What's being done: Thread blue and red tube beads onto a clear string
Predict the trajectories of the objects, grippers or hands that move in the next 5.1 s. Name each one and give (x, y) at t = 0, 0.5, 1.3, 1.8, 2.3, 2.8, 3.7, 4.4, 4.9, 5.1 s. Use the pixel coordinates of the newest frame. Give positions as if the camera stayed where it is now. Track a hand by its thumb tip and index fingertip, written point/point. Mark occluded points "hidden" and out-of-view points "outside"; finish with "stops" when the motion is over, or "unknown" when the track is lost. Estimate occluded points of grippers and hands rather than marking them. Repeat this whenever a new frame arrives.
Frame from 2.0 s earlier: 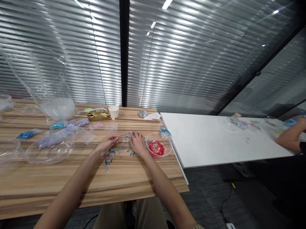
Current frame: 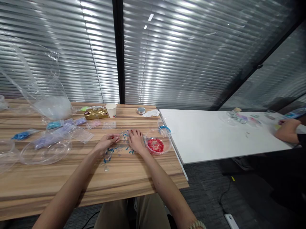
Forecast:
left hand: (121, 139)/(120, 136) (121, 139)/(121, 136) (122, 137)/(121, 137) (123, 138)/(122, 138) (123, 138)/(123, 139) stops

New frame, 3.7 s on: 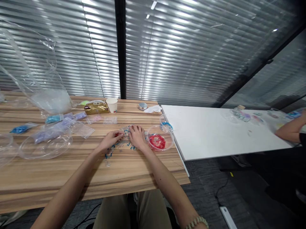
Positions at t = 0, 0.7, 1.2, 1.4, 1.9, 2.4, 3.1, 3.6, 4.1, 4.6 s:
left hand: (126, 135)/(125, 135) (126, 135)/(125, 136) (125, 135)/(125, 136) (125, 135)/(125, 136) (124, 135)/(125, 136) (125, 134)/(125, 136) (125, 134)/(126, 136) (124, 133)/(123, 134) (121, 131)/(120, 131) (125, 135)/(124, 133)
right hand: (130, 133)/(129, 128) (129, 134)/(129, 129) (129, 134)/(129, 128) (129, 135)/(130, 129) (127, 135)/(128, 136) (123, 138)/(125, 139) (122, 140)/(122, 140) (121, 141)/(123, 142) (121, 138)/(123, 140) (119, 140)/(122, 142)

